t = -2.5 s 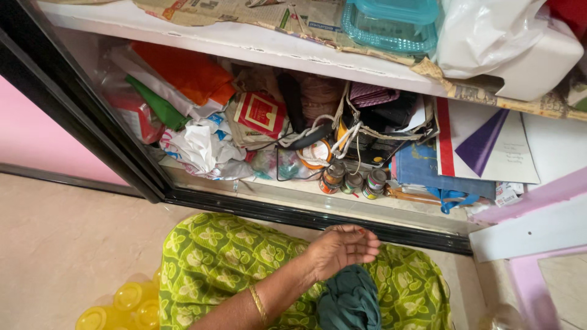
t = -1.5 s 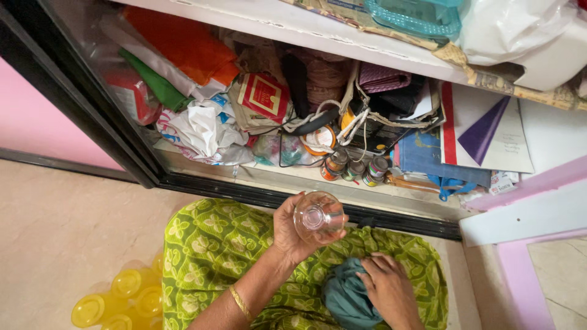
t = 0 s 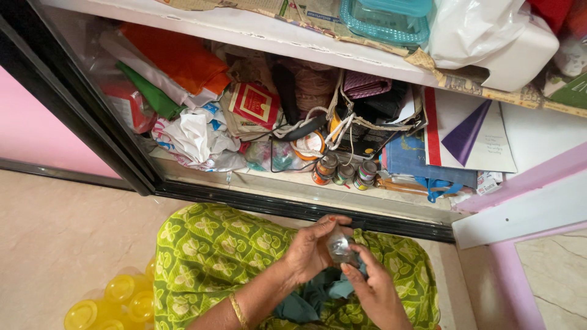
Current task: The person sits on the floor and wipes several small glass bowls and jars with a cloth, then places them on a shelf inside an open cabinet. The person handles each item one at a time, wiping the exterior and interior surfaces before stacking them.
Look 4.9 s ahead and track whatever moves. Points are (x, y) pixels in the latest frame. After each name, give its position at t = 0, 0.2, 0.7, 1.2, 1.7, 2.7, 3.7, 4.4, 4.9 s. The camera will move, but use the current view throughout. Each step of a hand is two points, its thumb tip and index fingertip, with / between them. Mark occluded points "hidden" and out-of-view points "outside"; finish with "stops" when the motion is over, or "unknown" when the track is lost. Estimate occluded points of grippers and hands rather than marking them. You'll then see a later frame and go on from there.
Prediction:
small clear glass bowl: (339, 245) (352, 247) (364, 244) (377, 240) (382, 241) (350, 228) (348, 232) (331, 240) (340, 249)
dark teal cloth: (323, 291) (341, 283) (349, 268) (362, 278) (360, 278) (343, 270) (344, 275) (331, 275) (323, 287)
left hand: (331, 218)/(343, 220) (333, 225)/(336, 231) (354, 238)/(361, 232) (369, 255)/(381, 249) (369, 260)/(386, 248) (354, 233)/(365, 219) (332, 217)/(344, 209) (327, 211)/(347, 220) (337, 213)/(360, 226)
right hand: (343, 267)/(347, 248) (375, 257)/(368, 238) (361, 257)/(362, 237) (398, 227)/(388, 213) (409, 227)/(394, 214) (359, 236)/(358, 215) (376, 241)/(382, 227) (334, 244)/(344, 227) (339, 263)/(337, 247)

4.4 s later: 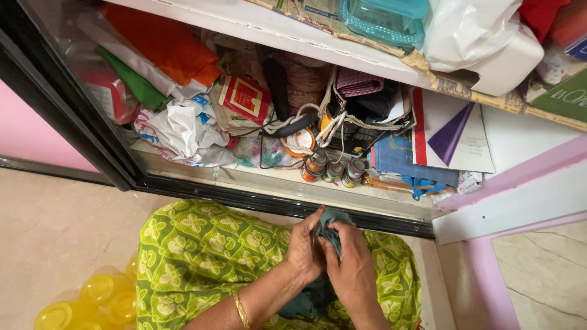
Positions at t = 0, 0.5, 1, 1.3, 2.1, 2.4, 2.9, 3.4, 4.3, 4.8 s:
small clear glass bowl: (320, 237) (329, 245) (330, 245) (331, 239) (353, 235) (354, 224) (365, 235) (378, 236) (349, 207) (341, 205)
dark teal cloth: (321, 270) (313, 283) (316, 282) (314, 285) (345, 280) (361, 272) (347, 284) (360, 284) (347, 247) (339, 249)
left hand: (316, 208)/(335, 217) (326, 210)/(348, 222) (325, 214)/(347, 223) (324, 210)/(344, 217) (330, 224)/(333, 225) (344, 232)/(346, 227) (359, 246)/(364, 237) (367, 251)/(377, 242) (337, 223)/(348, 218) (331, 215)/(343, 210)
right hand: (323, 240)/(333, 224) (328, 259)/(326, 243) (322, 261)/(329, 241) (333, 258)/(333, 234) (382, 241)/(380, 221) (389, 239)/(398, 219) (392, 218)/(377, 203) (406, 219)/(390, 208) (370, 186)/(355, 182) (363, 183)/(347, 178)

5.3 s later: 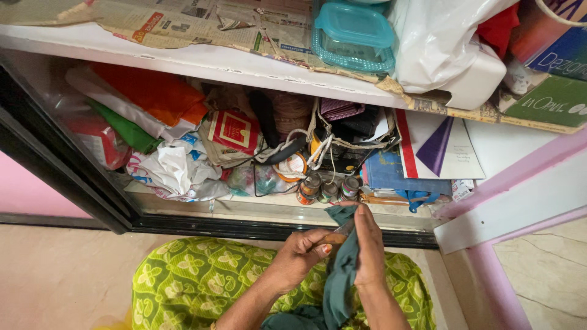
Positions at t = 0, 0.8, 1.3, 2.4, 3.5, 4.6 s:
small clear glass bowl: (338, 237) (342, 239) (337, 235) (384, 281) (348, 246) (329, 271)
dark teal cloth: (339, 280) (337, 286) (339, 283) (352, 312) (350, 290) (331, 288)
left hand: (333, 247)/(345, 241) (338, 249)/(350, 246) (327, 241)/(340, 235) (295, 240)/(280, 226) (328, 241)/(334, 234) (322, 248)/(337, 246)
right hand: (357, 212)/(343, 207) (364, 219)/(350, 211) (369, 216)/(352, 207) (406, 252)/(396, 263) (372, 226)/(367, 230) (330, 280)/(334, 255)

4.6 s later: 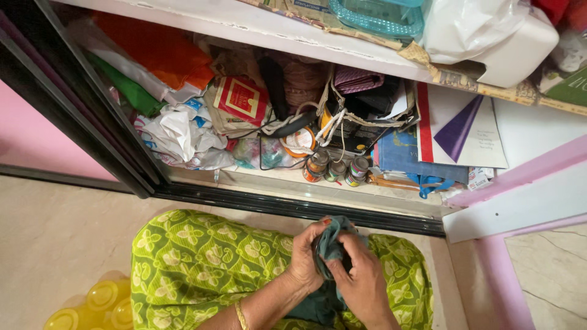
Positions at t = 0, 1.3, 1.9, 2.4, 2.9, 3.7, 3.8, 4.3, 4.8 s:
small clear glass bowl: (328, 249) (334, 241) (335, 243) (360, 246) (362, 245) (366, 244) (357, 248) (366, 235) (368, 239)
dark teal cloth: (328, 266) (329, 273) (325, 289) (357, 281) (343, 272) (362, 281) (349, 287) (358, 276) (367, 280)
left hand: (322, 225)/(339, 225) (325, 226)/(340, 227) (326, 222)/(343, 219) (337, 229)/(335, 233) (351, 240)/(356, 233) (364, 264)/(366, 258) (362, 266)/(371, 255) (367, 252)/(377, 242) (361, 252)/(373, 242)
right hand: (329, 258)/(335, 234) (331, 264)/(330, 253) (327, 272)/(338, 246) (396, 248)/(397, 229) (352, 244)/(354, 225) (386, 227)/(374, 216) (379, 234)/(371, 222) (399, 237)/(387, 216) (405, 221)/(386, 209)

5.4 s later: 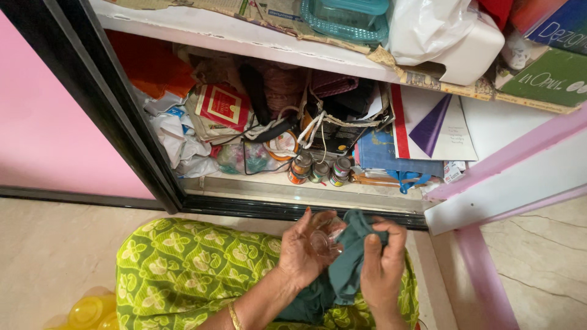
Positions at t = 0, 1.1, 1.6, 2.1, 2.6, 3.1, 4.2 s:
small clear glass bowl: (326, 235) (325, 238) (325, 235) (349, 237) (352, 238) (341, 229) (329, 215)
dark teal cloth: (345, 266) (311, 289) (317, 282) (352, 277) (342, 277) (338, 268) (325, 256)
left hand: (306, 208)/(331, 213) (318, 215)/(338, 224) (311, 209)/(335, 210) (324, 227)/(330, 233) (350, 245)/(347, 255) (339, 239)/(352, 232) (336, 227)/(345, 224)
right hand: (366, 235)/(373, 227) (322, 252)/(324, 237) (326, 265)/(331, 249) (400, 232)/(393, 224) (375, 227)/(369, 212) (367, 218)/(358, 213) (347, 209)/(348, 193)

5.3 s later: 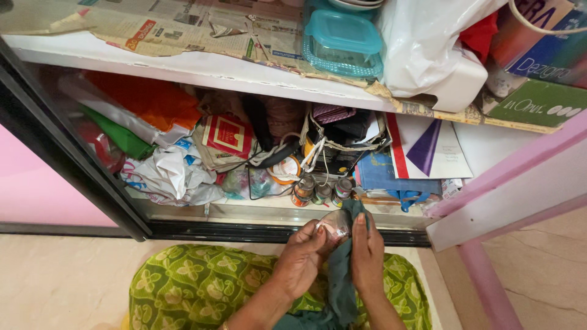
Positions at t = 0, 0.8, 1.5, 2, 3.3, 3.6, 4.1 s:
small clear glass bowl: (334, 229) (310, 248) (317, 241) (334, 242) (338, 241) (360, 268) (343, 265)
dark teal cloth: (339, 281) (328, 291) (309, 284) (345, 293) (337, 312) (360, 298) hidden
left hand: (322, 230)/(330, 224) (302, 215)/(316, 217) (304, 208)/(323, 214) (309, 226)/(313, 226) (338, 249)/(332, 246) (347, 274)/(341, 271) (332, 301)/(324, 296)
right hand: (360, 219)/(350, 215) (322, 234)/(328, 218) (303, 277)/(314, 248) (355, 248)/(350, 232) (351, 243)/(355, 222) (389, 235)/(376, 234) (359, 243)/(353, 235)

